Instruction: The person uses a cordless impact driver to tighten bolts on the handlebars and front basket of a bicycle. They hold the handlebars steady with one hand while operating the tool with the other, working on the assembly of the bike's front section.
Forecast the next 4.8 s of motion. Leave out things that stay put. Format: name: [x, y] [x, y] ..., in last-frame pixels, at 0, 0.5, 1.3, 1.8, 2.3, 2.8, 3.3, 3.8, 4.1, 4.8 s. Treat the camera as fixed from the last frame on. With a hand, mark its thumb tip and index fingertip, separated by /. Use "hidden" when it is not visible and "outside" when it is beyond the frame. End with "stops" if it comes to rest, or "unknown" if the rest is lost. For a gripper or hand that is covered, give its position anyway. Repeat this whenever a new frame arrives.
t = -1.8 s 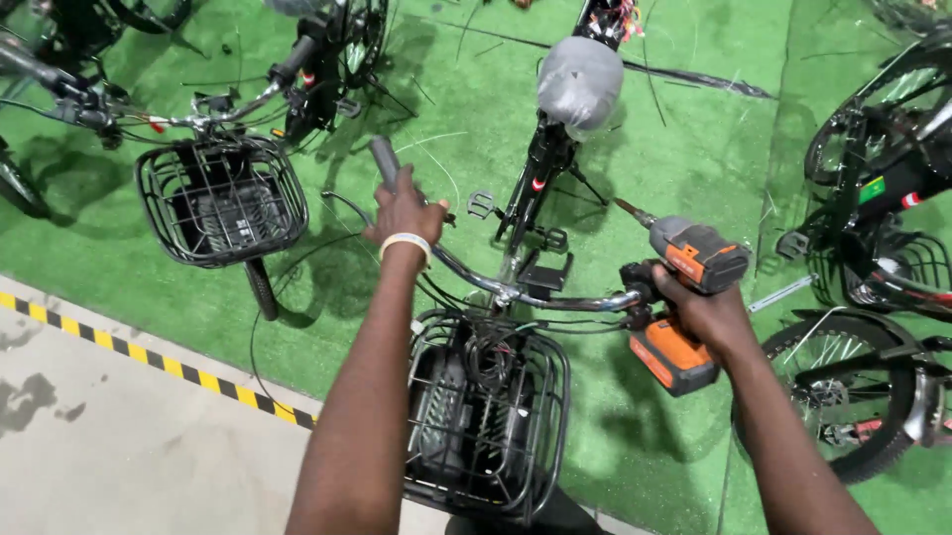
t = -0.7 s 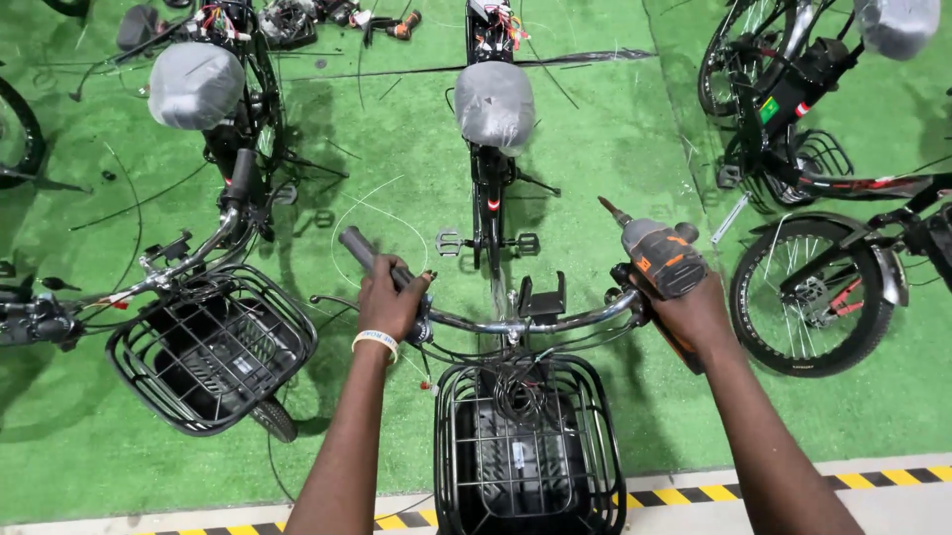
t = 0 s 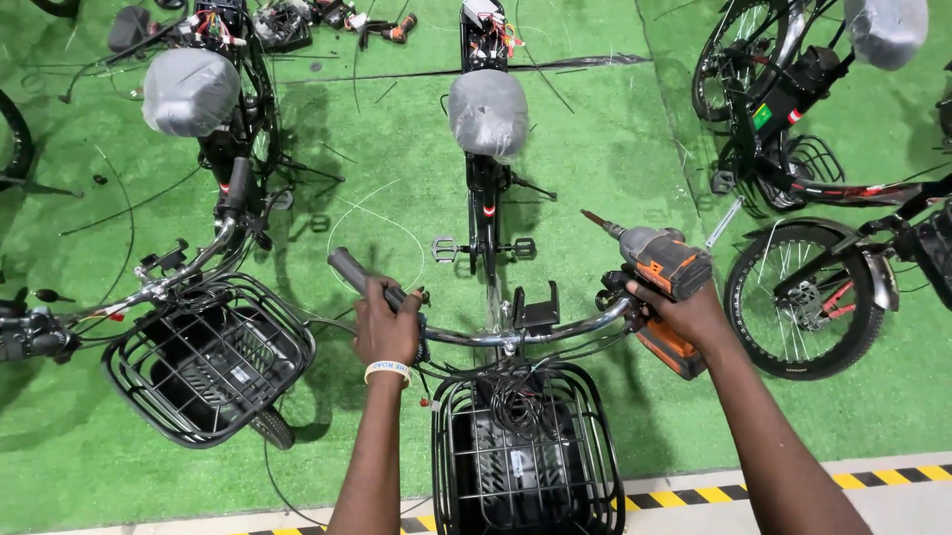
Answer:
orange and grey cordless impact driver: [668, 293] [664, 281] [666, 295] [657, 290] [659, 272] [577, 283] [582, 290] [570, 270] [573, 301] [579, 296]
metal socket with hex bit: [602, 223] [593, 217] [608, 222] [602, 216] [594, 221] [501, 280] [506, 293] [503, 299] [499, 294] [507, 296]
right hand: [629, 291]/[645, 268] [629, 279]/[639, 252] [622, 289]/[645, 263] [609, 285]/[640, 266] [613, 273]/[631, 248] [527, 288]/[545, 277] [527, 284]/[542, 283] [528, 288]/[541, 288] [506, 286]/[532, 297] [514, 290]/[537, 289]

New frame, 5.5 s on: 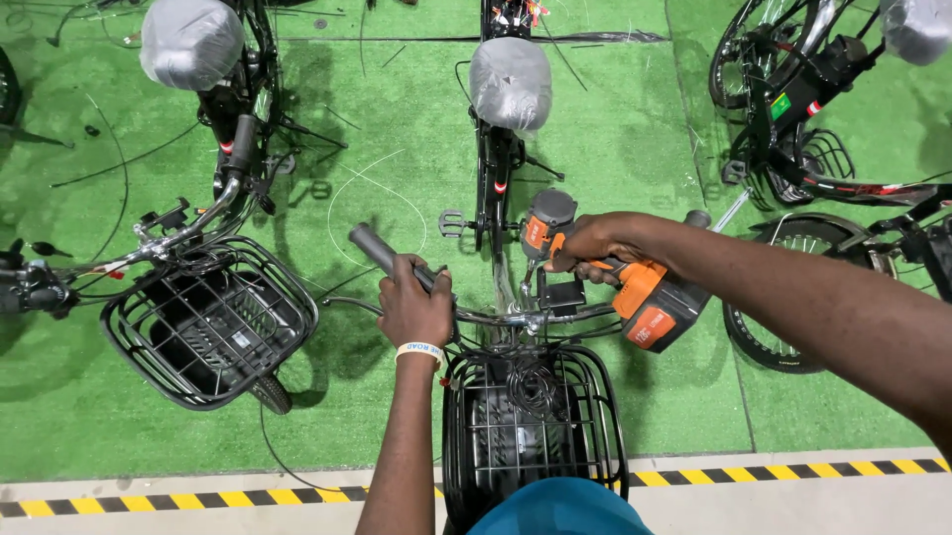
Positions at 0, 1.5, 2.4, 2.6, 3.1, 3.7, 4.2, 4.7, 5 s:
orange and grey cordless impact driver: [607, 267] [758, 513] [444, 483] [313, 481] [157, 387] [113, 194] [128, 216] [121, 186] [118, 180]
black e-bike with front basket: [504, 273] [566, 309] [590, 209] stops
black e-bike with front basket: [217, 196] [217, 196] [217, 196] [217, 196] [217, 196] [199, 218] stops
metal socket with hex bit: [528, 276] [728, 385] [372, 387] [246, 392] [96, 332] [35, 190] [61, 207] [56, 200] [52, 199]
left hand: [442, 276]/[422, 271] [583, 299]/[552, 269] [328, 387]/[347, 377] [223, 380]/[231, 375] [92, 323]/[99, 320] outside outside outside outside
right hand: [553, 272]/[568, 270] [737, 465]/[745, 479] [419, 458]/[420, 459] [292, 442]/[282, 456] [121, 367]/[134, 363] [52, 182]/[95, 189] [80, 199]/[105, 201] [64, 180]/[99, 181] [61, 183]/[92, 183]

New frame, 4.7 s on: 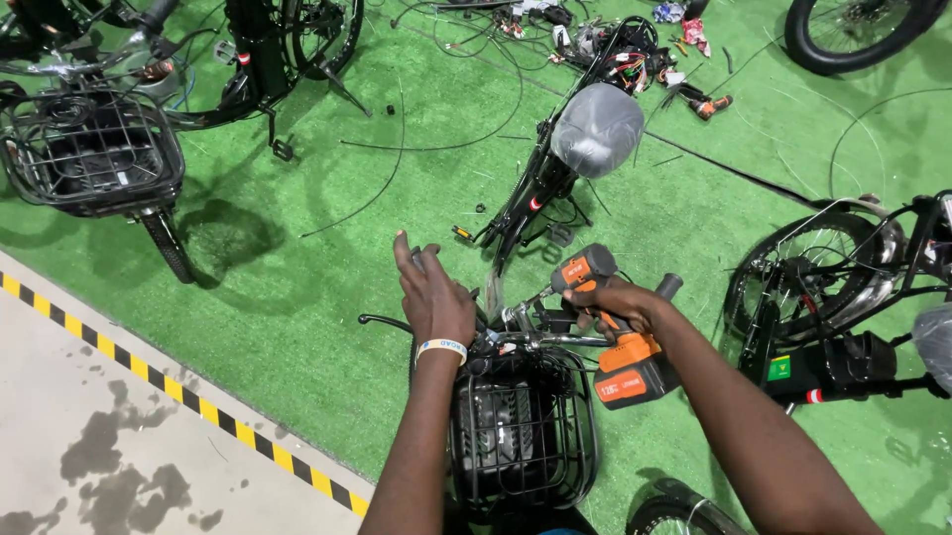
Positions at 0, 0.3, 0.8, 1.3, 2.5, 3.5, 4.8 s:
orange and grey cordless impact driver: [610, 324] [611, 317] [612, 321] [611, 314] [578, 342] [495, 316] [469, 299]
black e-bike with front basket: [500, 276] [498, 277] [501, 276] [500, 279] [478, 269] [449, 268] [440, 261]
metal socket with hex bit: [535, 299] [536, 298] [538, 297] [540, 298] [558, 263] [481, 234] [462, 218]
left hand: [452, 290]/[438, 252] [454, 284]/[440, 250] [457, 285]/[445, 253] [459, 287]/[445, 257] [393, 197]/[390, 165] [311, 185]/[310, 140] [340, 246]/[357, 246]
right hand: [570, 298]/[573, 294] [565, 298]/[569, 296] [565, 301]/[569, 303] [569, 299]/[572, 297] [532, 314]/[564, 325] [450, 293]/[493, 292] [431, 276]/[471, 280]

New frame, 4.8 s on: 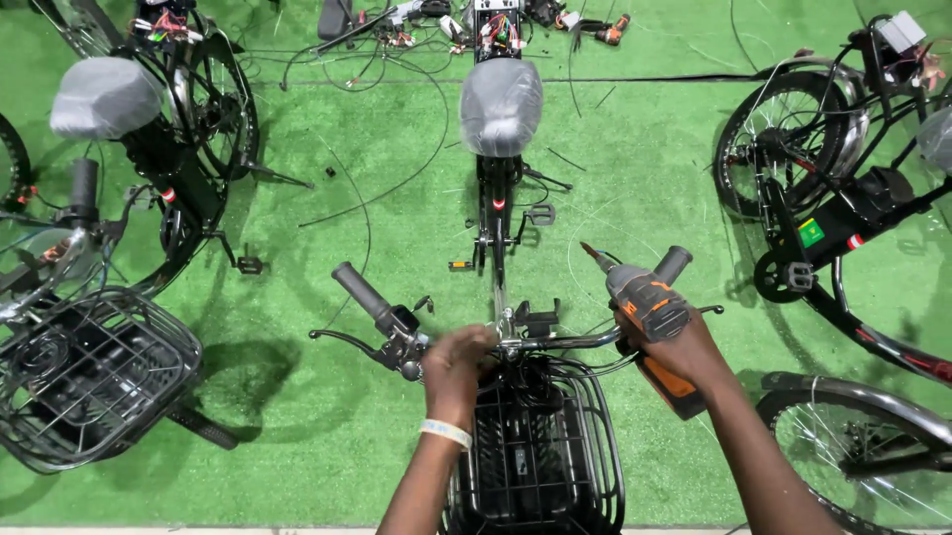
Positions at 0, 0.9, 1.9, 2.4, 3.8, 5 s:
orange and grey cordless impact driver: [656, 330] [633, 344] [599, 384] [616, 335] [582, 260] [589, 280]
metal socket with hex bit: [597, 256] [586, 263] [551, 302] [532, 278] [509, 271] [517, 277]
left hand: [471, 340]/[482, 331] [491, 337]/[493, 349] [496, 334]/[501, 337] [494, 320]/[495, 334] [505, 310]/[499, 332] [509, 316]/[511, 328]
right hand: [609, 327]/[635, 310] [590, 333]/[624, 318] [568, 350]/[572, 344] [566, 304]/[575, 302] [524, 256]/[541, 266] [534, 235]/[551, 245]

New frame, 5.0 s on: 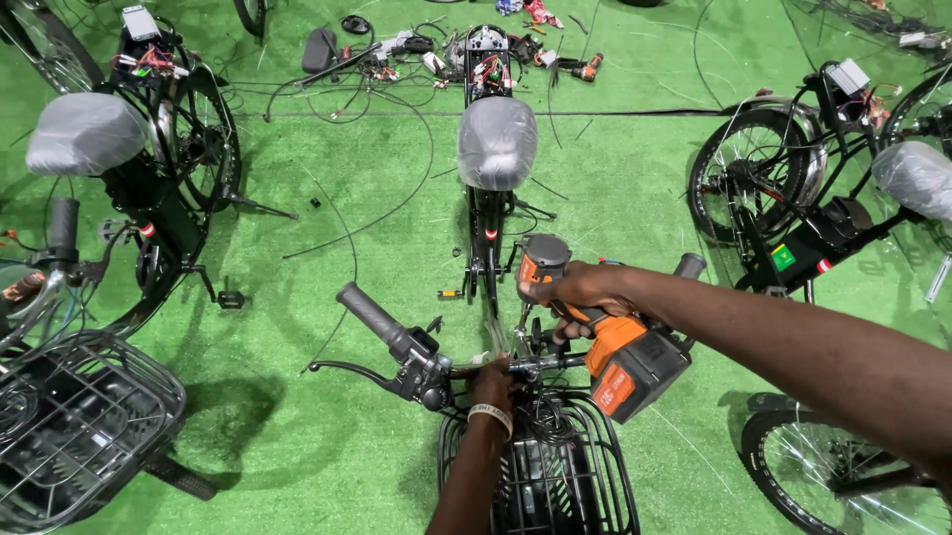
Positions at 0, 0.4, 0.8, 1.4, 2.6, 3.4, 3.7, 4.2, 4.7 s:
orange and grey cordless impact driver: [595, 320] [588, 320] [582, 322] [585, 319] [588, 319] [576, 320] [579, 321] [580, 322] [591, 317]
left hand: [514, 356]/[516, 368] [510, 357]/[515, 364] [507, 360]/[510, 363] [513, 360]/[511, 365] [517, 356]/[518, 359] [472, 354]/[474, 361] [470, 354]/[475, 367] [473, 353]/[477, 366] [479, 353]/[479, 355]
right hand: [540, 277]/[555, 284] [526, 303]/[547, 316] [526, 300]/[542, 310] [525, 307]/[544, 313] [527, 303]/[547, 308] [523, 295]/[537, 297] [523, 301]/[538, 310] [520, 299]/[540, 311] [536, 299]/[549, 305]

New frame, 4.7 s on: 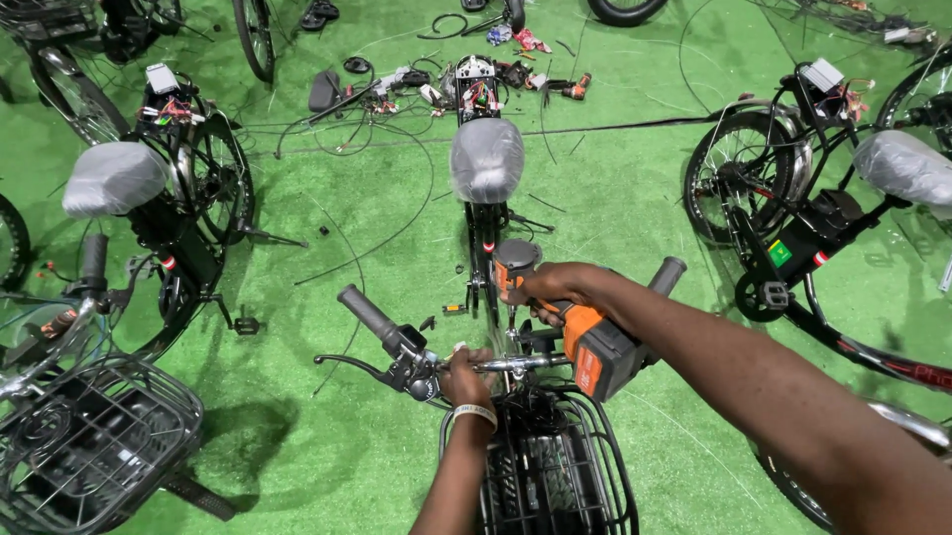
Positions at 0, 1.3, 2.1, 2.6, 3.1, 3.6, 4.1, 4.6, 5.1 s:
orange and grey cordless impact driver: [565, 312] [583, 292] [580, 304] [575, 290] [597, 265] [611, 303] [606, 306] [595, 314] [628, 331]
black e-bike with front basket: [492, 327] [499, 319] [494, 311] [490, 315] [486, 310] [501, 307] [501, 307] [501, 307] [504, 327]
metal socket with hex bit: [510, 318] [522, 318] [524, 311] [516, 311] [505, 300] [524, 297] [516, 294] [441, 175] [389, 297]
left hand: [466, 354]/[468, 356] [526, 323]/[518, 331] [522, 323]/[527, 330] [520, 320]/[522, 323] [516, 310]/[516, 318] [531, 303]/[535, 300] [527, 300]/[524, 298] [451, 191]/[447, 187] [389, 298]/[382, 298]
right hand: [512, 297]/[527, 304] [535, 295]/[556, 299] [522, 298]/[548, 311] [543, 300]/[551, 299] [557, 264]/[564, 272] [579, 279]/[591, 297] [579, 283]/[588, 298] [567, 291]/[578, 310] [597, 293]/[608, 312]

